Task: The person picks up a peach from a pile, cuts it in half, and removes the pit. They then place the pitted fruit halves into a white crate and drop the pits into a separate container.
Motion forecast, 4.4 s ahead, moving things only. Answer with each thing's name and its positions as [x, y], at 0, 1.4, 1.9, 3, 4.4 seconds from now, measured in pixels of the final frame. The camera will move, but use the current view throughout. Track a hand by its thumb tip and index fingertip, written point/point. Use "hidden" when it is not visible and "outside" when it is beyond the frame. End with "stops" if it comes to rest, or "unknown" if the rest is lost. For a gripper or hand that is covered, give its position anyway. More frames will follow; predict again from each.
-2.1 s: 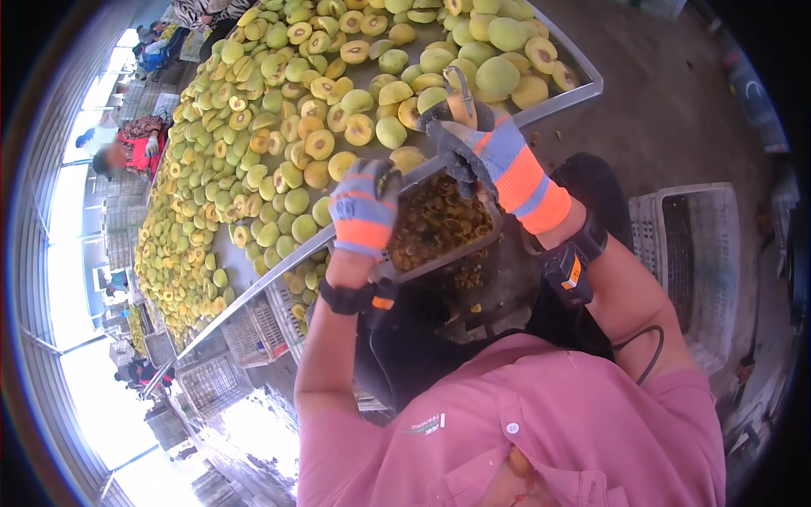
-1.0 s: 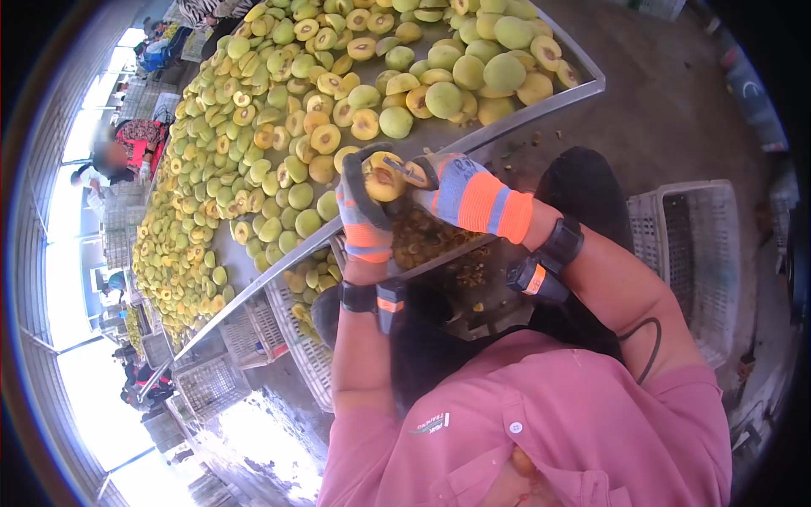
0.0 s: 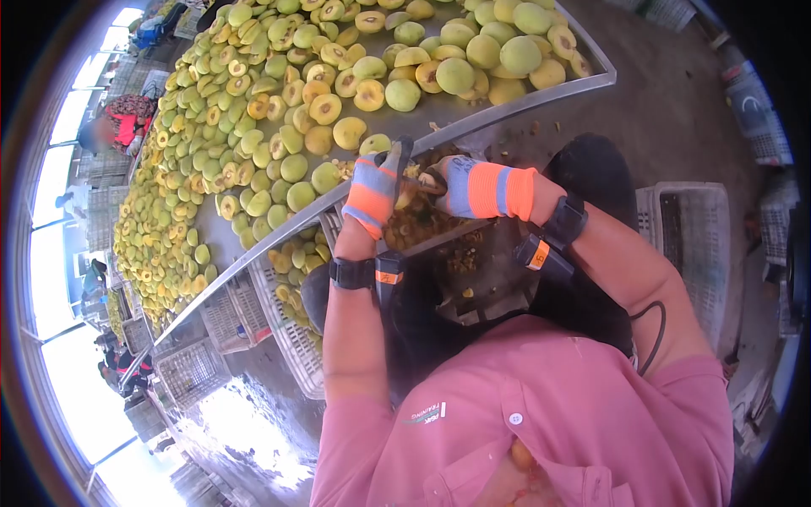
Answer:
yellow peach half: [404, 190] [398, 189] [404, 182] [411, 185] [408, 158]
left hand: [395, 172]/[408, 143] [387, 156]/[396, 142] [384, 155]/[391, 151] [397, 155]/[410, 154] [385, 148]/[404, 141]
right hand: [438, 202]/[439, 192] [422, 209]/[432, 217] [422, 208]/[428, 206] [428, 221]/[440, 223] [428, 198]/[451, 204]

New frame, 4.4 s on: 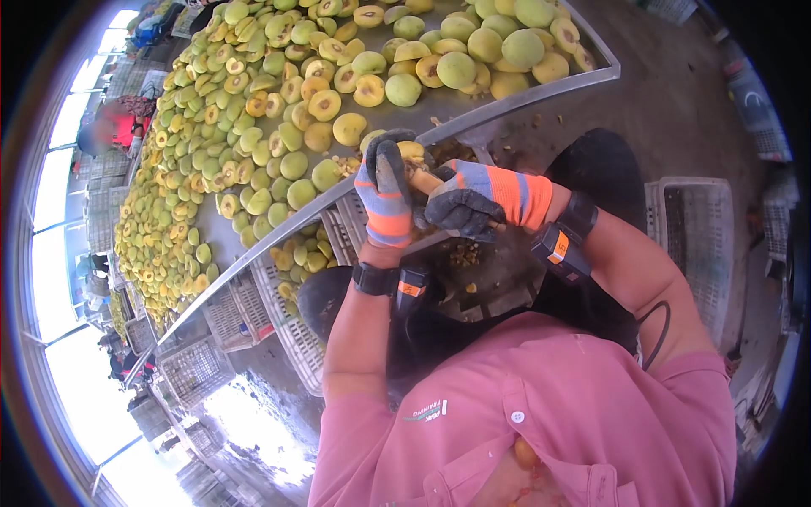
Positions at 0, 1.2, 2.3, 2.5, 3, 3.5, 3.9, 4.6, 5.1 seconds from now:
wooden-handled pitting knife: [423, 180] [404, 159] [398, 203] [398, 197] [413, 165] [402, 149] [412, 130] [394, 150] [412, 153]
yellow peach half: [409, 155] [268, 269] hidden hidden hidden hidden hidden hidden hidden
yellow peach half: [350, 128] [350, 128] [350, 128] [350, 128] [352, 124] [357, 148] [372, 159] [393, 188] [367, 169]
left hand: [385, 144]/[405, 138] [259, 268]/[258, 250] [357, 345]/[355, 338] [305, 319]/[304, 320] [359, 123]/[338, 107] [376, 164]/[349, 130] [380, 160]/[365, 134] [403, 202]/[379, 157] [330, 153]/[351, 138]
right hand: [430, 195]/[454, 202] [399, 186]/[399, 174] [405, 222]/[403, 206] [404, 219]/[406, 198] [413, 187]/[413, 166] [403, 179]/[408, 170] [406, 157]/[411, 139] [388, 164]/[381, 146] [407, 181]/[399, 165]

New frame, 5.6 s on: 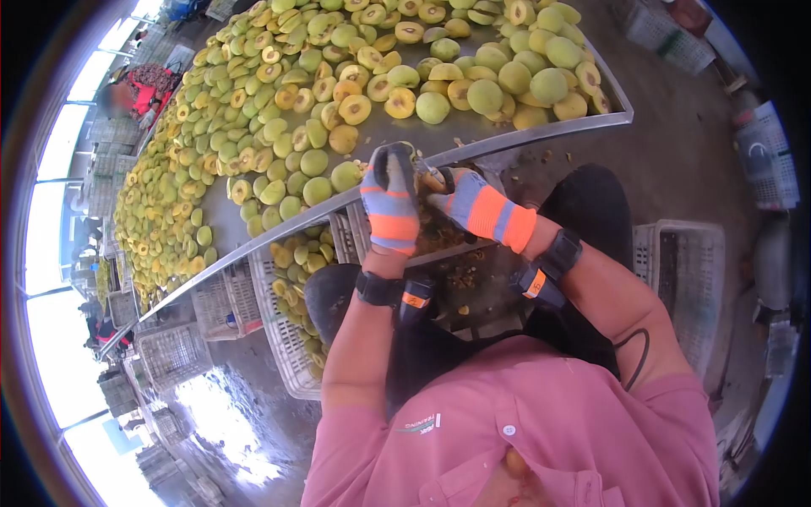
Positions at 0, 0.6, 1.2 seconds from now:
wooden-handled pitting knife: [430, 177] [426, 199] [437, 219]
left hand: [397, 154]/[407, 150] [414, 157]/[417, 162] [431, 194]/[439, 190]
right hand: [429, 199]/[435, 190] [423, 218]/[416, 206] [437, 243]/[424, 222]

